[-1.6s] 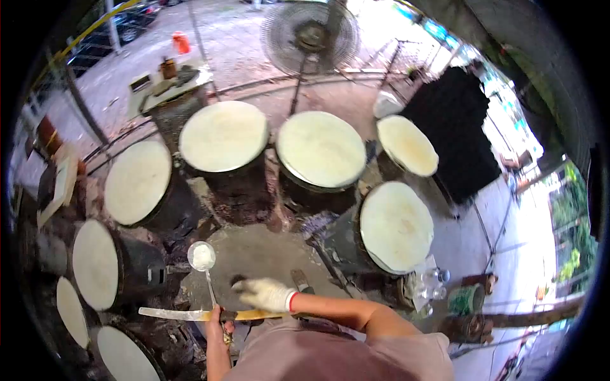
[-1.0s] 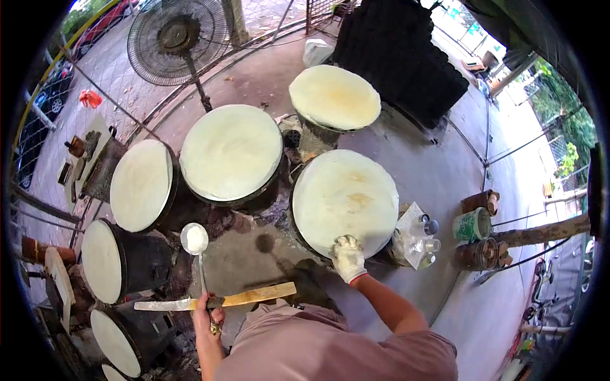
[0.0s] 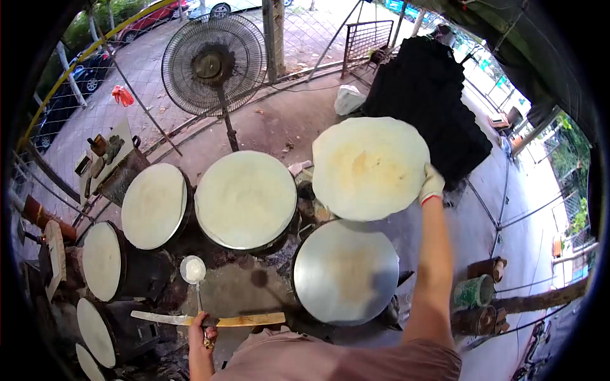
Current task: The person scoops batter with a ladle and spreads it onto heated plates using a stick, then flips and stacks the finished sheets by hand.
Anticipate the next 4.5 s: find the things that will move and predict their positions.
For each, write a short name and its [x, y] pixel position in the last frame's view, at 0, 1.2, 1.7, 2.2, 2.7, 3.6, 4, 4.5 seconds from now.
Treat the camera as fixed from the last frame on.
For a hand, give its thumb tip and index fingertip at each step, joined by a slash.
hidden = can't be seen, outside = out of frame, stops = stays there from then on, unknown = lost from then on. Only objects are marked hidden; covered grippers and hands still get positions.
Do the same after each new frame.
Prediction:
metal ladle with yellow-trimmed handle: [198, 293] [190, 307] [171, 354] outside outside outside outside outside
long flat wooden spreading stick: [210, 321] [204, 328] [186, 373] outside outside outside outside outside
thin round pale sheet: [370, 169] [355, 157] stops
left hand: [201, 312]/[205, 316] [200, 319]/[205, 323] [183, 366]/[186, 368] outside outside outside outside outside
right hand: [426, 164]/[421, 163] [373, 195]/[372, 202] [235, 324]/[235, 318] outside outside outside outside outside

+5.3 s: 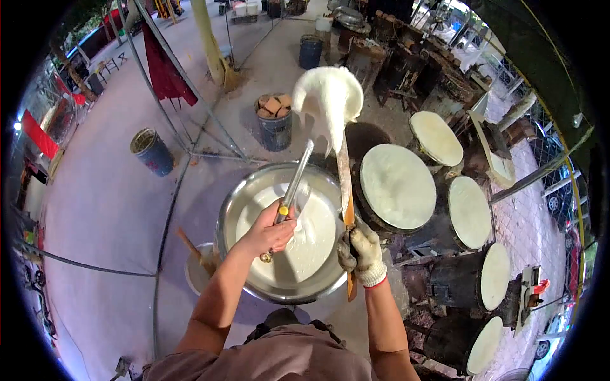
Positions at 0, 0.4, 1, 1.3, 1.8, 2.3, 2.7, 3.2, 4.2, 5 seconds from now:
metal ladle with yellow-trimmed handle: [300, 170] [302, 233] [401, 325] outside outside outside outside outside outside outside
long flat wooden spreading stick: [348, 214] [340, 258] [401, 346] outside outside outside outside outside outside outside
left hand: [296, 224]/[291, 220] [299, 258]/[286, 263] [380, 346]/[377, 344] outside outside outside outside outside outside outside
right hand: [353, 232]/[344, 226] [344, 271]/[341, 267] [395, 358]/[393, 352] outside outside outside outside outside outside outside

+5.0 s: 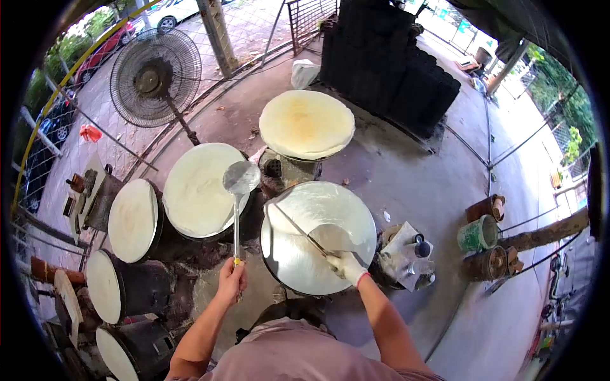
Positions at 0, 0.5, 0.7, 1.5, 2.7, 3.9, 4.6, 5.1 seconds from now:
metal ladle with yellow-trimmed handle: [237, 224] [244, 256] [244, 262] [277, 306] [171, 329] [303, 350] [276, 338] [278, 334]
long flat wooden spreading stick: [319, 248] [344, 244] [325, 241] [333, 267] [289, 307] [349, 315] [367, 294] [360, 282]
left hand: [243, 264]/[243, 265] [255, 293]/[253, 294] [258, 302]/[255, 302] [270, 346]/[265, 342] [185, 361]/[184, 354] outside/[304, 374] [277, 374]/[278, 366] [274, 365]/[277, 360]
right hand: [329, 259]/[325, 257] [347, 247]/[344, 248] [339, 246]/[337, 249] [348, 270]/[345, 268] [286, 312]/[280, 310] [355, 323]/[356, 316] [362, 297]/[364, 287] [358, 291]/[359, 283]

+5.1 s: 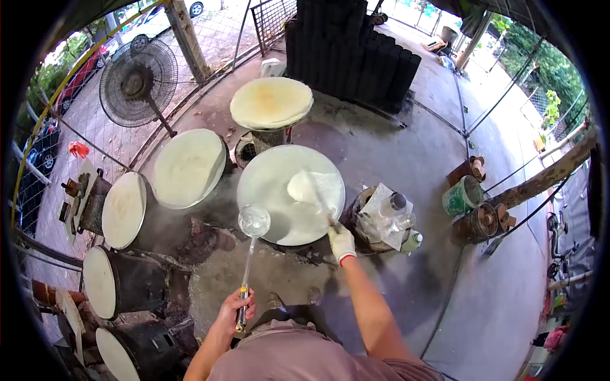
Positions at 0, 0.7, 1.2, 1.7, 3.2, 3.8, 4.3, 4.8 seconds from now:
metal ladle with yellow-trimmed handle: [249, 262] [257, 261] [281, 232] [267, 237] [105, 280] [93, 260] [97, 238] [102, 223]
long flat wooden spreading stick: [331, 221] [327, 201] [304, 245] [305, 246] [111, 296] [100, 270] [102, 253] [106, 240]
thin round pale sheet: [124, 210] [124, 210] [124, 210] [124, 210] [124, 210] [114, 208] [175, 168] [187, 170]
left hand: [248, 299]/[251, 294] [264, 286]/[262, 292] [293, 251]/[291, 255] [268, 259]/[268, 267] [112, 287]/[115, 290] [96, 268]/[99, 268] [97, 250]/[100, 251] [102, 236]/[105, 238]
right hand: [329, 230]/[331, 224] [326, 210]/[326, 208] [311, 254]/[309, 251] [316, 249]/[316, 242] [127, 201]/[134, 198] [112, 187]/[118, 185] [184, 154]/[193, 153] [200, 159]/[210, 156]

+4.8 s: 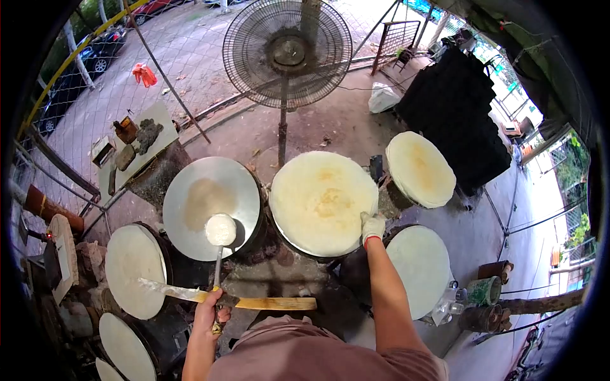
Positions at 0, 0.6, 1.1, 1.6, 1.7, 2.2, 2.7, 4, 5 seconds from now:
metal ladle with yellow-trimmed handle: [218, 267] [268, 240] [313, 220] [350, 206] [356, 197] [352, 197] [327, 175] [280, 183] [238, 193]
long flat wooden spreading stick: [227, 300] [278, 276] [322, 257] [333, 232] [352, 223] [364, 238] [361, 236] [347, 214] [358, 195]
thin round pale sheet: [323, 203] [442, 156] [423, 170] stops
left hand: [218, 291]/[223, 294] [267, 266]/[272, 269] [313, 247]/[315, 251] [348, 236]/[345, 240] [351, 234]/[346, 236] [333, 218]/[330, 212] [307, 196]/[306, 187] [246, 206]/[257, 190] [257, 232]/[255, 228]
right hand: [363, 215]/[371, 213] [470, 139]/[471, 139] [423, 187]/[424, 184] [354, 258]/[350, 231] [360, 246]/[360, 220] [361, 252]/[367, 246] [357, 234]/[359, 232] [344, 213]/[344, 209] [352, 202]/[347, 200]

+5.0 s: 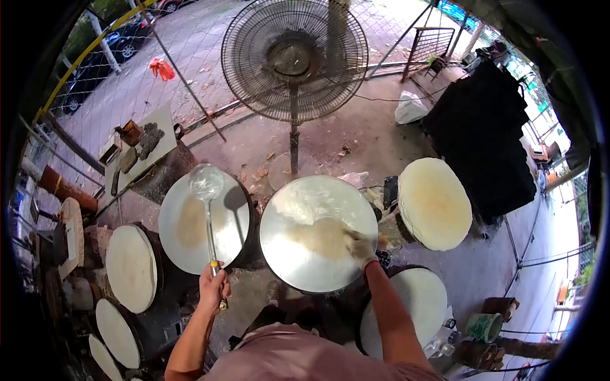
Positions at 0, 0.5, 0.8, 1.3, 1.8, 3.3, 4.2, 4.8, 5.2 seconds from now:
metal ladle with yellow-trimmed handle: [210, 229] [187, 257] [192, 267] [203, 287] [184, 299] [209, 338] [247, 328] [230, 321] [232, 322]
long flat wooden spreading stick: [351, 235] [328, 256] [341, 233] [338, 260] [339, 290] [333, 316] [367, 266] [346, 305] [330, 285]
left hand: [223, 271]/[223, 265] [210, 293]/[208, 288] [213, 300]/[211, 293] [223, 320]/[222, 312] [198, 331]/[200, 323] [211, 364]/[215, 361] [242, 361]/[247, 356] [225, 351]/[229, 347] [229, 350]/[232, 347]
right hand: [342, 243]/[338, 238] [337, 256]/[333, 256] [341, 240]/[337, 241] [350, 256]/[346, 256] [344, 302]/[338, 297] [325, 326]/[323, 325] [363, 274]/[367, 271] [340, 318]/[343, 311] [330, 290]/[333, 282]

